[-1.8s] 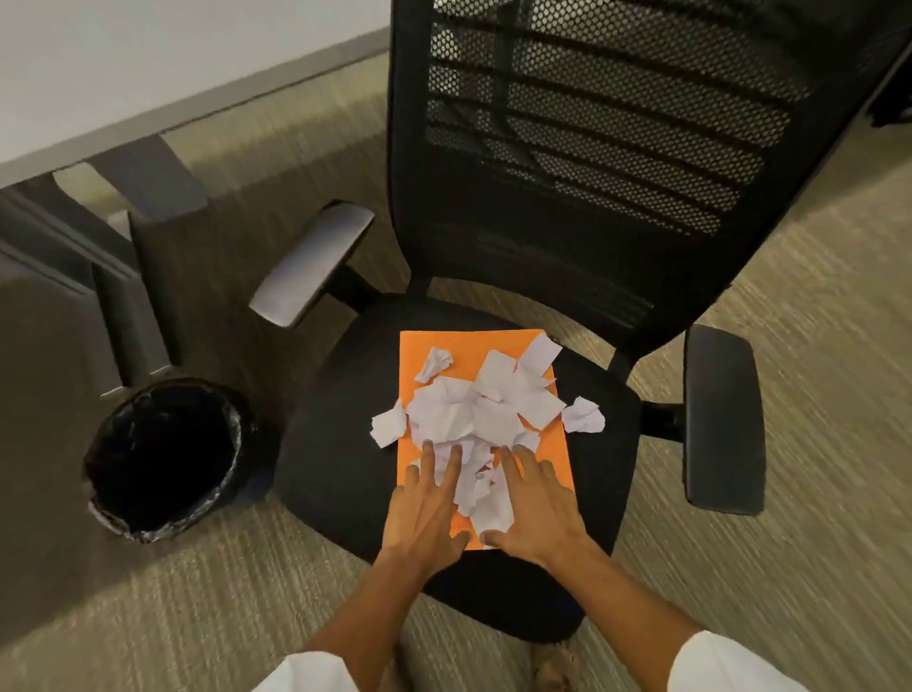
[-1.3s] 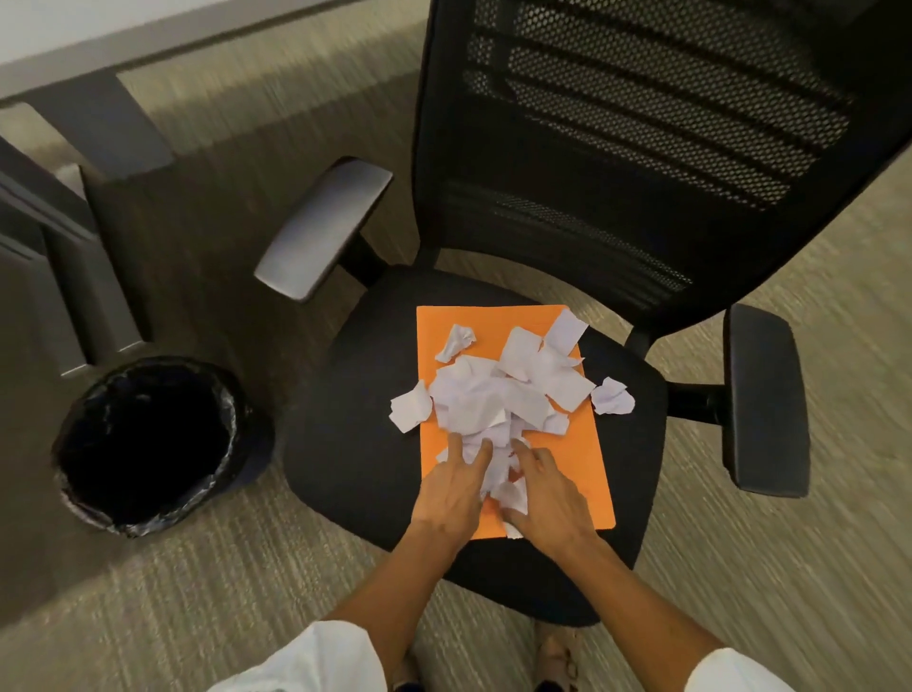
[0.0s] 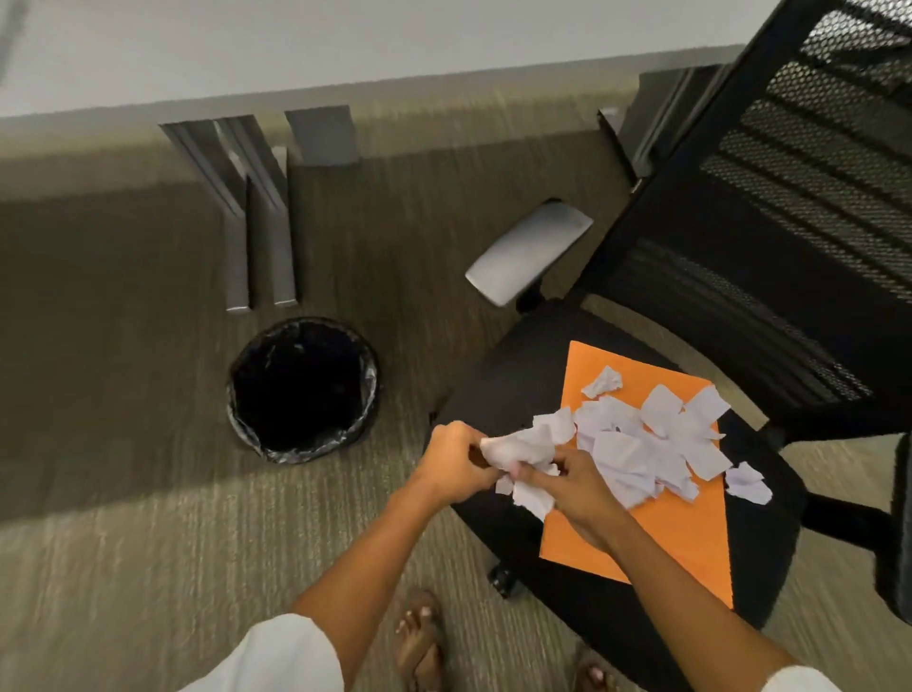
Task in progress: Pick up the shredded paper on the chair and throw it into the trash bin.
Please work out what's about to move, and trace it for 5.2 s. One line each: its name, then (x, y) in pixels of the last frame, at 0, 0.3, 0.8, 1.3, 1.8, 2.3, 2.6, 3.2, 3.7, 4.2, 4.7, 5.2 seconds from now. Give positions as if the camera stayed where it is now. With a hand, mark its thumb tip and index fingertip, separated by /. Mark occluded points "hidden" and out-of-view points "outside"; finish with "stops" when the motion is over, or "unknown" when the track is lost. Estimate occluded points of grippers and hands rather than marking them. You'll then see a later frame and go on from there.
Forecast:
small crumpled paper scrap: (493, 452) (354, 416) (236, 364) (234, 394) hidden hidden hidden hidden hidden hidden hidden hidden
small bunch of white paper scraps: (523, 462) (433, 379) (380, 371) (353, 375) (314, 398) (314, 398) (314, 398) (314, 398) (314, 398) (314, 398) (314, 398) hidden
large bunch of white paper scraps: (627, 454) (627, 454) (627, 454) (627, 454) (627, 454) (627, 454) (627, 454) (606, 450) (599, 457) (605, 467) (546, 435) (335, 383)
left hand: (498, 474)/(490, 481) (346, 428)/(338, 422) (220, 378)/(240, 392) (115, 426)/(222, 431) (178, 425)/(265, 437) (522, 406)/(490, 403) (602, 439)/(559, 385) (624, 445)/(586, 403) (615, 465)/(612, 422) (643, 459)/(635, 423) (570, 438)/(557, 405) (329, 388)/(306, 368)
right hand: (510, 465)/(511, 452) (393, 390)/(392, 386) (312, 374)/(319, 377) (279, 375)/(285, 381) (387, 355)/(379, 392) (593, 356)/(570, 371) (707, 407)/(695, 428) (676, 418)/(655, 433) (623, 450)/(627, 442) (640, 460)/(633, 456) (675, 435)/(647, 444) (629, 408)/(585, 421)

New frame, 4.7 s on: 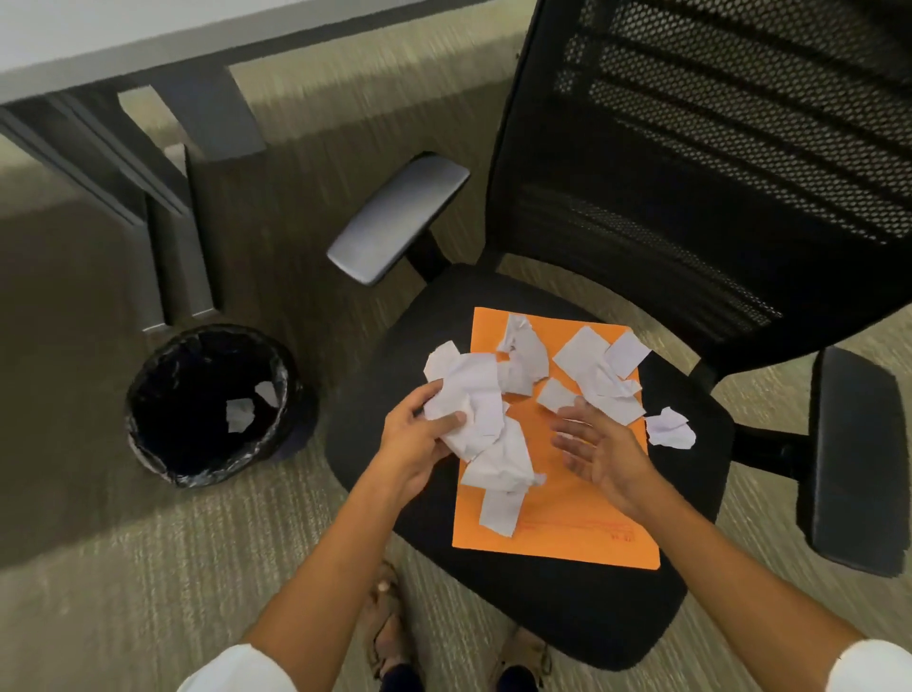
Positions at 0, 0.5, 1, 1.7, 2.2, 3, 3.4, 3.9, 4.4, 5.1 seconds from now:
large bunch of white paper scraps: (475, 414) (246, 393) (232, 393) (246, 412) stops
bunch of torn and crumpled white paper: (603, 371) (603, 371) (603, 371) (603, 371) (603, 371) (603, 371) (576, 381) (564, 390) (562, 386) (546, 388)
left hand: (466, 419)/(450, 385) (188, 406)/(167, 387) (137, 403)/(114, 384) (56, 370)/(136, 403) (239, 397)/(233, 408) (476, 406)/(492, 318) (482, 388)/(541, 324) (485, 392)/(529, 362) (490, 400)/(499, 381) (501, 395)/(499, 375)
right hand: (573, 399)/(554, 412) (521, 378)/(485, 398) (271, 322)/(252, 357) (232, 333)/(219, 368) (339, 339)/(320, 366) (637, 435)/(679, 419) (651, 427)/(660, 410) (647, 437)/(646, 399) (623, 401)/(630, 394) (573, 400)/(582, 395)

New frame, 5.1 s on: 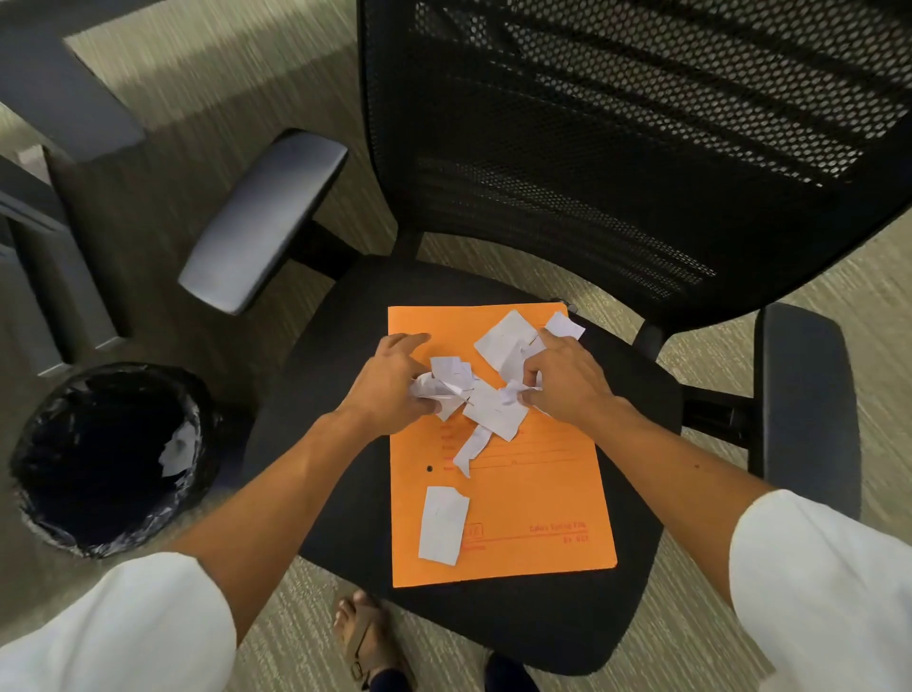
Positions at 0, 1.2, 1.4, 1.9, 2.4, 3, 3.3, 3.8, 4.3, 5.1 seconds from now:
bunch of torn and crumpled white paper: (492, 378) (482, 382) (464, 389) (449, 398) (439, 400) (413, 399) (414, 401) stops
left hand: (435, 404)/(432, 380) (456, 404)/(455, 398) (457, 394)/(471, 393) (453, 405)/(453, 388) (440, 403)/(434, 392) (418, 397)/(402, 386) (422, 400)/(399, 392) (421, 405)/(393, 383) (421, 411)/(407, 399) (424, 402)/(413, 387)
right hand: (516, 394)/(527, 387) (487, 373)/(491, 350) (460, 384)/(469, 366) (443, 402)/(471, 369) (476, 386)/(468, 375) (499, 430)/(511, 404) (499, 436)/(516, 425) (478, 438)/(482, 377) (472, 408)/(485, 388) (429, 394)/(468, 375)

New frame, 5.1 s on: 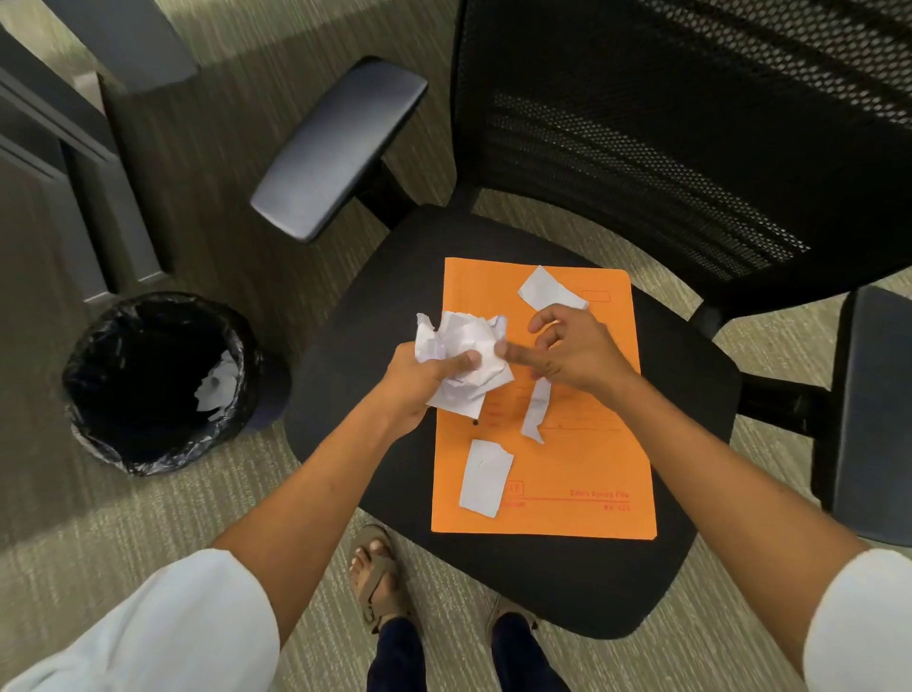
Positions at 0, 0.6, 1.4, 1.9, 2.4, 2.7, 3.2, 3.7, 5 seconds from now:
bunch of torn and crumpled white paper: (465, 360) (461, 354) (466, 357) (417, 353) (405, 370) (401, 375) (424, 377) (425, 399) (174, 391)
rectangular white paper scrap: (486, 478) (486, 478) (486, 478) (486, 478) (486, 478) (486, 478) (483, 479) (483, 448) hidden
left hand: (479, 353)/(466, 340) (474, 339)/(456, 332) (485, 351)/(478, 343) (425, 364)/(415, 349) (403, 381)/(393, 366) (393, 386)/(386, 372) (416, 391)/(409, 379) (409, 426)/(401, 411) (10, 409)/(32, 404)
right hand: (493, 342)/(526, 331) (555, 312)/(564, 300) (485, 354)/(504, 354) (518, 403)/(548, 383) (482, 348)/(486, 345) (478, 357)/(480, 350) (482, 494)/(481, 438) (484, 458)/(504, 435) outside/(62, 354)

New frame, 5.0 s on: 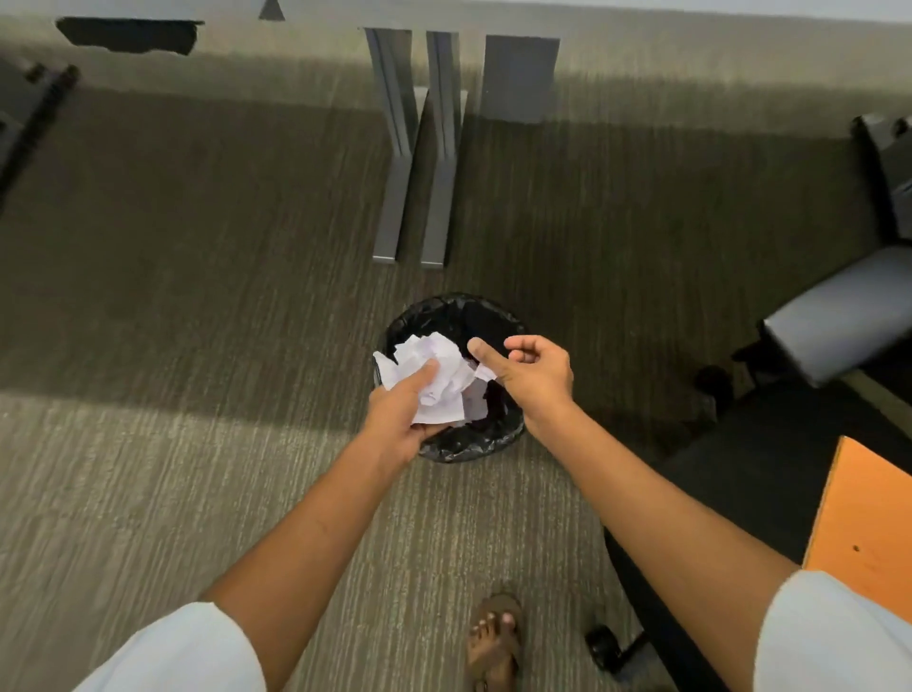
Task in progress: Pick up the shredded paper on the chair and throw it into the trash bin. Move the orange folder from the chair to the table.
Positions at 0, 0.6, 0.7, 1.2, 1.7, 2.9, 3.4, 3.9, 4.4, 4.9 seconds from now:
bunch of torn and crumpled white paper: (430, 375) (458, 384) stops
left hand: (439, 369)/(435, 366) (399, 346)/(445, 384) (405, 353)/(444, 397) (635, 473)/(619, 488) (811, 610)/(767, 574) outside unknown
right hand: (470, 344)/(501, 348) (528, 319)/(520, 361) (554, 330)/(538, 367) (715, 396)/(694, 411) outside outside unknown

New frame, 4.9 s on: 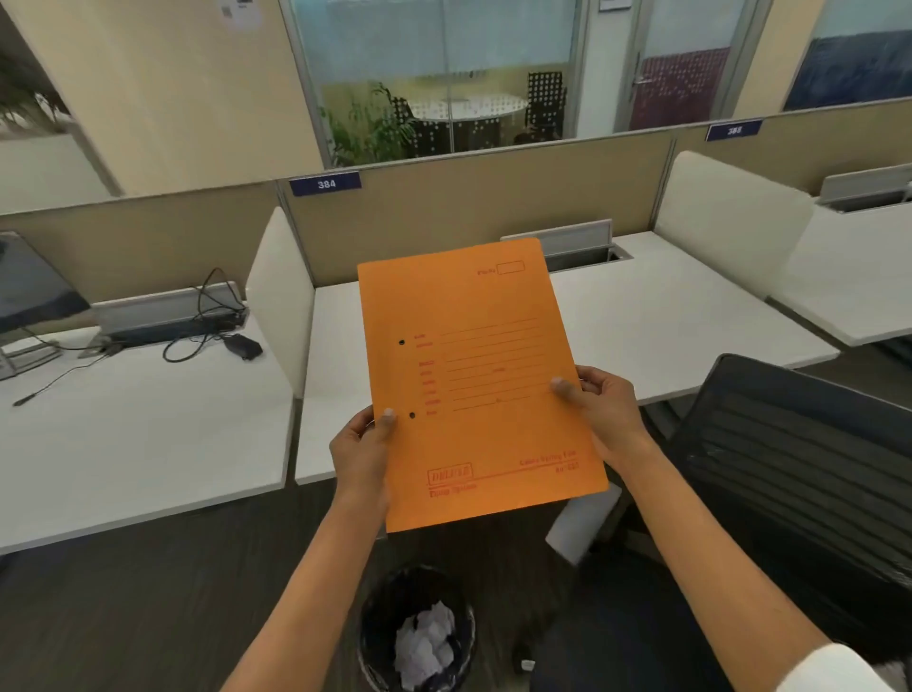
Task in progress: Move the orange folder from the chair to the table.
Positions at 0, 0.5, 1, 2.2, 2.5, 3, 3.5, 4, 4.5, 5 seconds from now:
left hand: (392, 407)/(389, 401) (386, 374)/(386, 370) (393, 316)/(393, 315) (394, 283)/(394, 282) (405, 280)/(406, 274) (428, 277)/(422, 270) (436, 293)/(437, 283) (446, 294)/(440, 294) (477, 323)/(460, 306) (473, 317)/(459, 299)
right hand: (551, 379)/(556, 369) (520, 347)/(524, 339) (501, 294)/(505, 292) (500, 270)/(513, 257) (499, 259)/(509, 250) (498, 254)/(506, 247) (500, 271)/(507, 265) (499, 280)/(506, 275) (485, 306)/(498, 293) (482, 303)/(495, 287)

